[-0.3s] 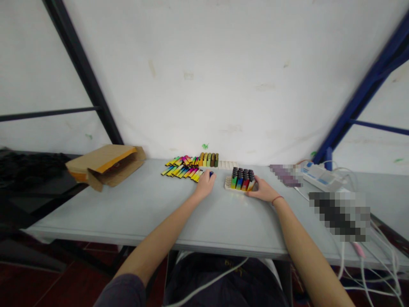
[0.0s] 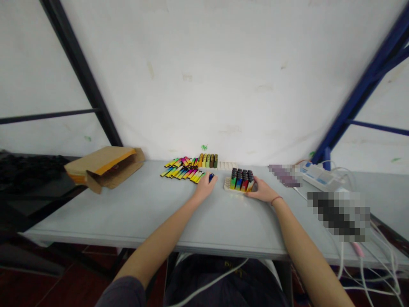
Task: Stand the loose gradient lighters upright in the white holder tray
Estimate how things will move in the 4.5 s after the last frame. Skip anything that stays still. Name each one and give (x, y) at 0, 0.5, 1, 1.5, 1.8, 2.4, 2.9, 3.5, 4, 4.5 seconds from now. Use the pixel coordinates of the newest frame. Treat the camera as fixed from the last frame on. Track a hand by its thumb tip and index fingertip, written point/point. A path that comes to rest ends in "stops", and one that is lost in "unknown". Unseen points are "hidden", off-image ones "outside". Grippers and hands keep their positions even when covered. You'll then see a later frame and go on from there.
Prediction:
blue gradient lighter: (211, 177) (210, 176) (212, 176) (215, 175) (222, 179) stops
green gradient lighter: (199, 177) (199, 177) (199, 177) (199, 177) (199, 177) (199, 177) (204, 175) (206, 172) (205, 179) (205, 178)
left hand: (215, 177)/(212, 180) (213, 176)/(211, 179) (217, 176)/(215, 175) (217, 174)/(217, 169) (224, 179)/(225, 175) (221, 179)/(225, 171) (204, 178)/(205, 177) (208, 175)/(208, 172) (205, 168)/(209, 174) (206, 169)/(207, 174)

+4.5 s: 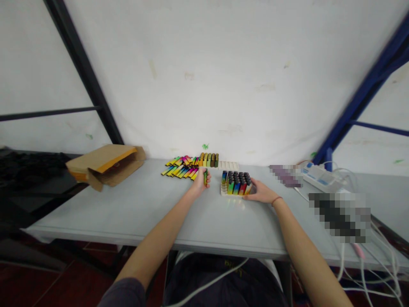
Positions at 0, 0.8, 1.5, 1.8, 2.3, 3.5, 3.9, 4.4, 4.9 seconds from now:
green gradient lighter: (206, 177) (203, 176) (204, 176) (211, 172) (224, 181) stops
yellow gradient lighter: (198, 176) (198, 176) (198, 176) (198, 176) (198, 176) (205, 178) (206, 173) stops
left hand: (206, 168)/(208, 174) (200, 167)/(203, 171) (203, 165)/(204, 168) (216, 169)/(216, 170) (225, 181)/(226, 176) (208, 181)/(206, 180) (210, 172)/(208, 170) (209, 170)/(206, 169) unknown

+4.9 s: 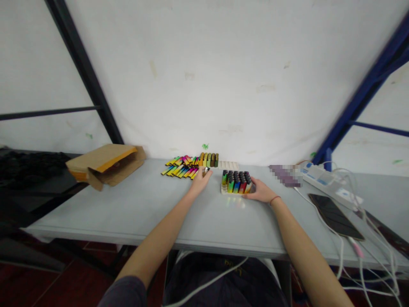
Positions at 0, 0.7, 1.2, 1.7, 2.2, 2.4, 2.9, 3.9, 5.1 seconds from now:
yellow gradient lighter: (204, 171) (205, 171) (204, 173) (205, 172) (207, 171) (208, 171) (219, 178) (223, 181) (224, 181)
yellow gradient lighter: (195, 174) (195, 174) (195, 174) (195, 174) (195, 174) (195, 174) (195, 174) (195, 174) (203, 175)

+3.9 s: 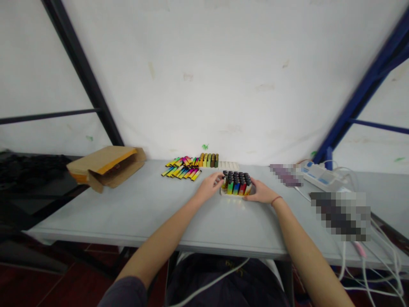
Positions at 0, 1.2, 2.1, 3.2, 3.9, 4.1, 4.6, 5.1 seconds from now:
yellow gradient lighter: (196, 175) (204, 176) (204, 173) (204, 172) (207, 170) (206, 169) (219, 179) (225, 182)
left hand: (223, 181)/(225, 176) (204, 179)/(203, 180) (210, 171)/(205, 179) (208, 171)/(206, 176) (212, 170)/(207, 167) (210, 169)/(209, 172) (219, 175)/(221, 174) (225, 182)/(226, 176)

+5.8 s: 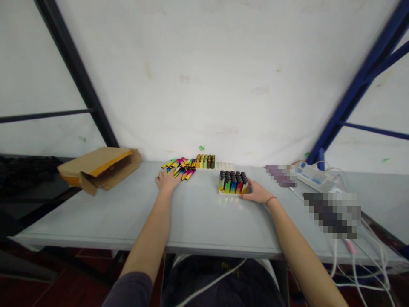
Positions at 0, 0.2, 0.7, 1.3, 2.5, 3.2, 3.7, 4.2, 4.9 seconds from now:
magenta gradient lighter: (190, 175) (191, 175) (194, 173) (201, 177) (205, 177) (202, 174) (201, 172) (219, 181) (223, 180)
left hand: (180, 172)/(174, 168) (184, 174)/(176, 171) (199, 175)/(198, 173) (201, 179)/(198, 178) (209, 176)/(207, 182) (205, 173)/(205, 177) (205, 171)/(204, 171) (223, 182)/(225, 179) (226, 180)/(226, 177)

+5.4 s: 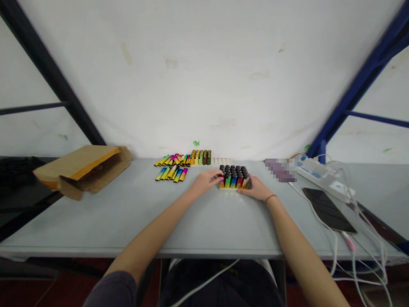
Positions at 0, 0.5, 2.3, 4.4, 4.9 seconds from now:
white holder tray with lighters: (234, 182) (242, 184) hidden (221, 160) (221, 160)
empty white holder tray: (221, 161) (220, 160) (223, 183) stops
magenta gradient lighter: (222, 181) (230, 183) hidden (213, 160) (213, 160)
magenta gradient lighter: (183, 174) (183, 174) (183, 174) (195, 173) hidden
left hand: (222, 179)/(224, 176) (220, 170)/(225, 165) (222, 192)/(227, 189) (193, 162)/(197, 175) unknown
right hand: (238, 191)/(239, 177) (248, 193)/(250, 176) unknown

